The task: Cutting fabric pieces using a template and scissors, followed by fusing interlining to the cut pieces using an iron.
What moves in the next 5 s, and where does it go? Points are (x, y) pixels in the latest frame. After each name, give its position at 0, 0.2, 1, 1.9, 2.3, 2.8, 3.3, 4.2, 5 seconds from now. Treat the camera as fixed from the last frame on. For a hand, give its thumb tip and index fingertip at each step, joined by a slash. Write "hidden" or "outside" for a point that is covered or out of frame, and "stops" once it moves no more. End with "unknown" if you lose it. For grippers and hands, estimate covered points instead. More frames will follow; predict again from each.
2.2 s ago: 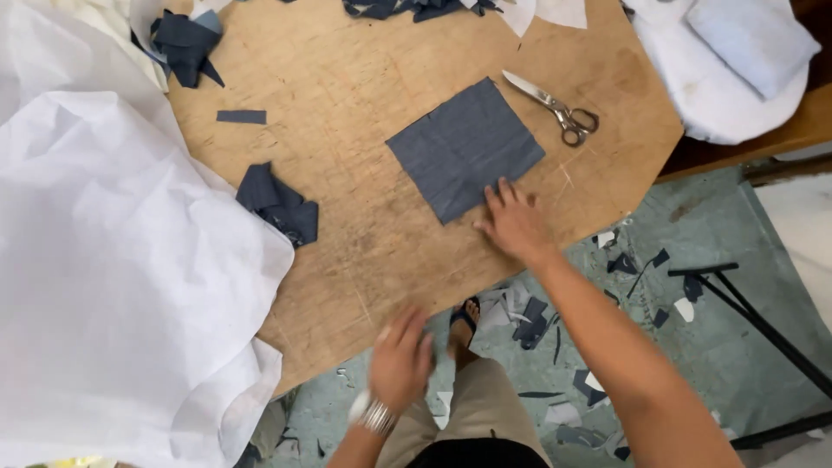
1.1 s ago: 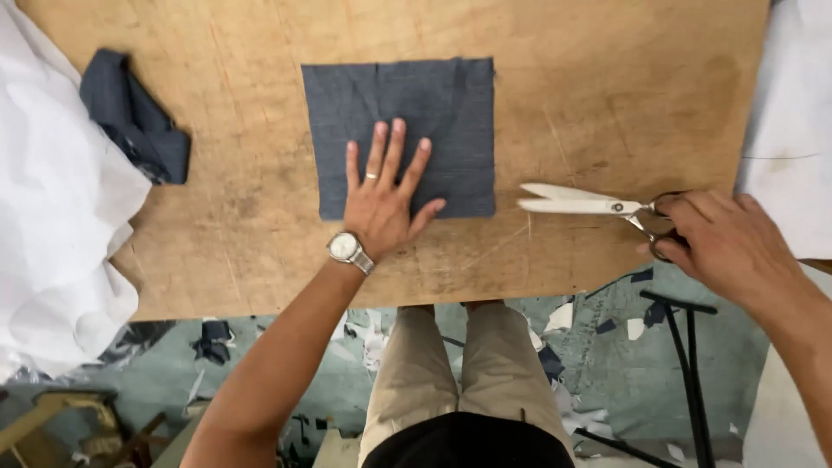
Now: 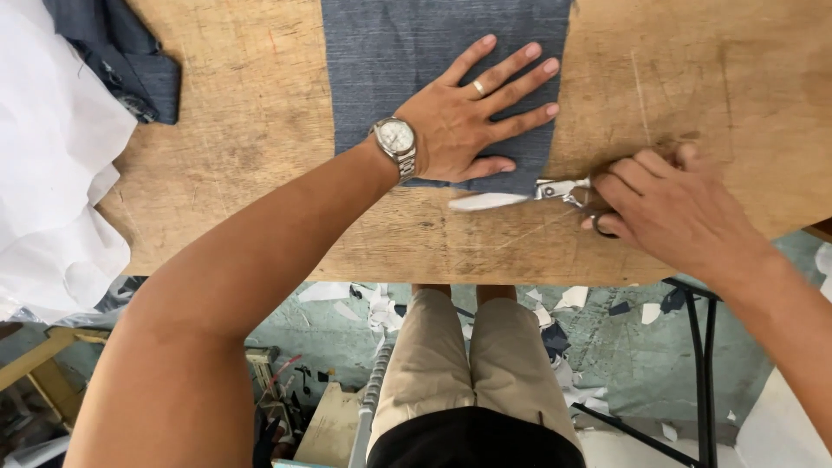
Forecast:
metal tailor's scissors: (553, 190) (552, 187) (446, 213) (702, 153) stops
folded gray-blue fabric square: (442, 78) (442, 78) (442, 78) (442, 78) (442, 78) (449, 100) (367, 60) outside (378, 60)
bunch of dark navy fabric pieces: hidden hidden hidden hidden hidden outside outside hidden (368, 44)
left hand: (520, 168)/(563, 107) (519, 166)/(563, 106) (533, 154)/(580, 97) (516, 81)/(549, 30) (515, 79)/(549, 23) (460, 68)/outside (325, 57)/(303, 34) outside (317, 43)/(273, 8)
right hand: (604, 214)/(616, 189) (592, 217)/(605, 184) (496, 237)/(506, 228) (468, 218)/(485, 167) (464, 229)/(485, 177) (554, 190)/(569, 161) outside unknown

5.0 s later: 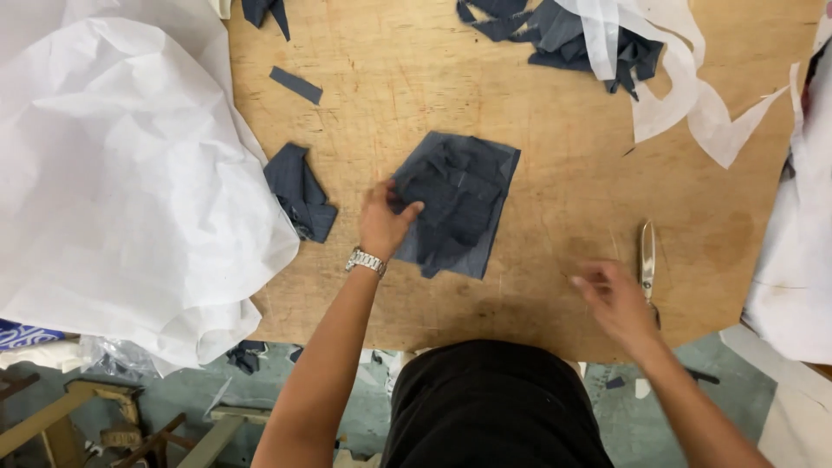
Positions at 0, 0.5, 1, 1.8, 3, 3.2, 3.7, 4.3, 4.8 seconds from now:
metal tailor's scissors: (647, 279) (645, 275) (556, 253) (564, 284) (611, 193) (608, 138) (582, 174) (595, 199) (595, 199)
folded gray-blue fabric square: (455, 208) (456, 222) (389, 247) (402, 208) (374, 180) (374, 180) (372, 179) (399, 265) hidden
bunch of dark navy fabric pieces: (452, 202) (461, 193) (437, 252) (446, 231) (416, 208) (416, 206) (418, 208) (425, 289) (453, 342)
small navy fabric rectangle: hidden hidden hidden (510, 252) (503, 238) (473, 227) hidden hidden hidden
tangled white interlining offcuts: (670, 72) (670, 72) (670, 72) (670, 72) (670, 72) (670, 72) (670, 72) (655, 34) (631, 39)
left hand: (422, 199)/(395, 177) (451, 202)/(441, 201) (430, 264)/(424, 243) (430, 219)/(420, 216) (467, 250)/(466, 222) (431, 241)/(432, 230) (390, 223)/(363, 215) (423, 297)/(415, 288) (447, 363)/(436, 352)
right hand: (576, 274)/(583, 261) (629, 277)/(651, 261) (518, 267)/(525, 232) (539, 279)/(546, 273) (585, 203)/(589, 187) (590, 151)/(593, 137) (575, 179)/(580, 155) (606, 101)/(651, 57) (564, 150)/(576, 116)

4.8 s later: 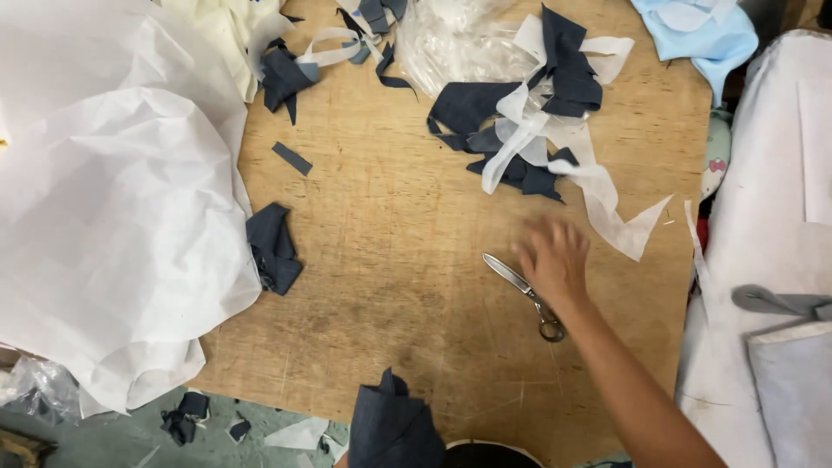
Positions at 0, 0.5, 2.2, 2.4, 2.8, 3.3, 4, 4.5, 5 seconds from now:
metal tailor's scissors: (528, 291) (506, 335) (504, 248) (504, 248) (504, 248) (504, 248) (504, 248) (504, 248) (515, 257)
bunch of dark navy fabric pieces: (394, 423) (369, 417) (362, 224) stops
white fan-shaped interlining piece: (818, 149) (818, 149) (822, 125) outside (583, 276) (511, 307) (473, 291) (437, 313) (462, 293)
left hand: (383, 444)/(375, 432) (364, 443)/(364, 426) (396, 235)/(363, 197) (433, 259)/(417, 220) (584, 278)/(569, 260) (505, 305)/(498, 317) (428, 273)/(425, 290) (396, 269)/(393, 276) (466, 357)/(468, 323)
right hand: (514, 248)/(525, 222) (512, 333)/(515, 318) (764, 177)/(806, 166) (776, 180)/(781, 180) (576, 320)/(570, 303) (506, 300)/(509, 283) (519, 294)/(498, 285) (466, 313)/(479, 311) (531, 280)/(527, 261)

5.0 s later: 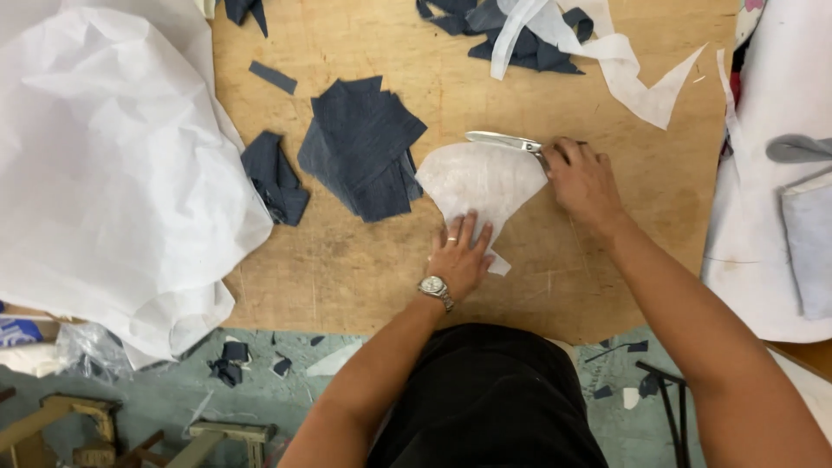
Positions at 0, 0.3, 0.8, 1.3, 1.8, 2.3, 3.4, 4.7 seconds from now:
metal tailor's scissors: (533, 147) (607, 183) stops
white fan-shaped interlining piece: (481, 192) (504, 247) (507, 251) (504, 239) (505, 228) (499, 228) (502, 230) outside
left hand: (491, 259)/(490, 225) (489, 287)/(491, 272) (509, 298)/(498, 265) (477, 254)/(474, 254) (468, 246)/(460, 235) (456, 244)/(448, 221) (505, 256)/(506, 238) (499, 27)/outside
right hand: (551, 170)/(546, 150) (615, 209)/(619, 186) (558, 279)/(553, 272) (538, 271)/(539, 232) (544, 230)/(552, 206) (543, 222)/(553, 199) (557, 246)/(565, 231) outside

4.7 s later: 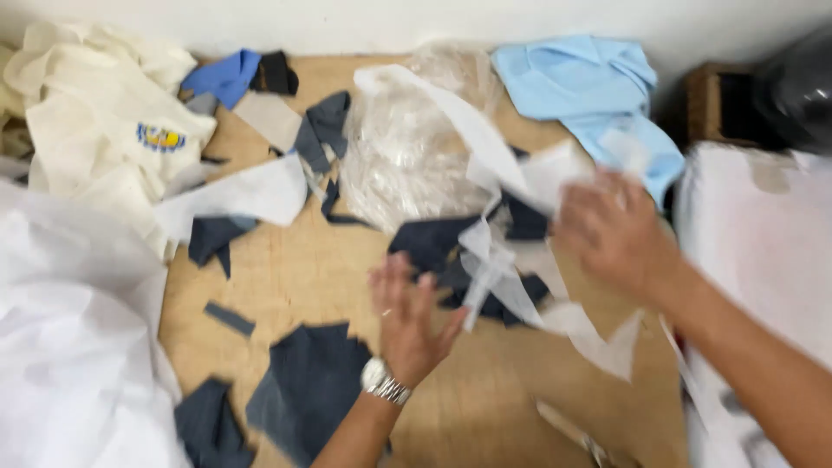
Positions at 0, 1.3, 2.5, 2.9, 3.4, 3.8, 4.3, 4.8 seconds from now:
metal tailor's scissors: (588, 445) (593, 409) outside outside outside outside outside (556, 461)
long white interlining strip: (468, 127) outside outside outside outside outside outside (519, 462)
left hand: (465, 307)/(431, 271) outside outside outside outside outside outside outside/(379, 467)
right hand: (559, 232)/(562, 228) (608, 449)/(614, 429) outside outside outside outside outside outside

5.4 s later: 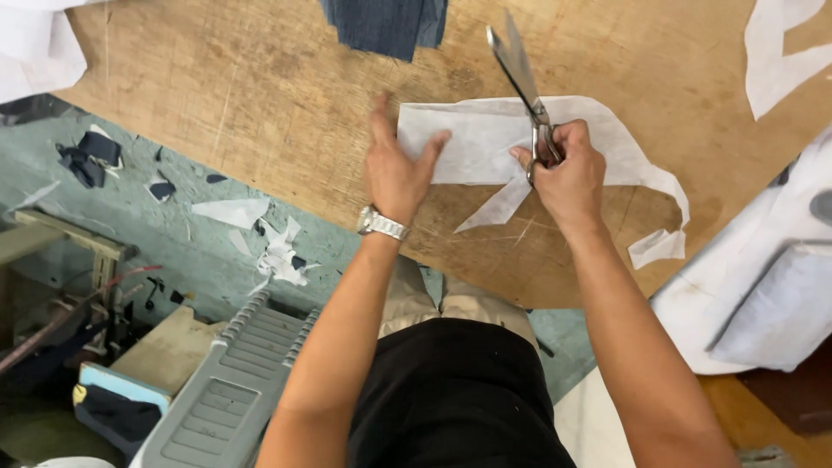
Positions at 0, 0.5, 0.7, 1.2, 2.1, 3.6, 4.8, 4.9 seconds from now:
metal tailor's scissors: (538, 114) (522, 110) (528, 110) (505, 276) (496, 242) (540, 256) (433, 239) (437, 259)
long white interlining strip: (520, 140) (509, 144) (515, 146) (519, 144) (521, 147) (570, 201) stops
folded white interlining rectangle: hidden hidden hidden hidden hidden (448, 154) (452, 179) (444, 174)
left hand: (449, 132)/(382, 87) (488, 184)/(492, 149) (483, 198)/(485, 144) (461, 179)/(480, 142) (464, 183)/(479, 144) (428, 175)/(449, 148) (445, 204)/(487, 163) (435, 207)/(487, 170)
right hand: (518, 151)/(555, 144) (503, 150)/(547, 137) (503, 156)/(548, 141) (492, 305)/(498, 313) (476, 271)/(484, 275) (541, 297)/(569, 274) (441, 256)/(463, 263) (437, 288)/(465, 276)

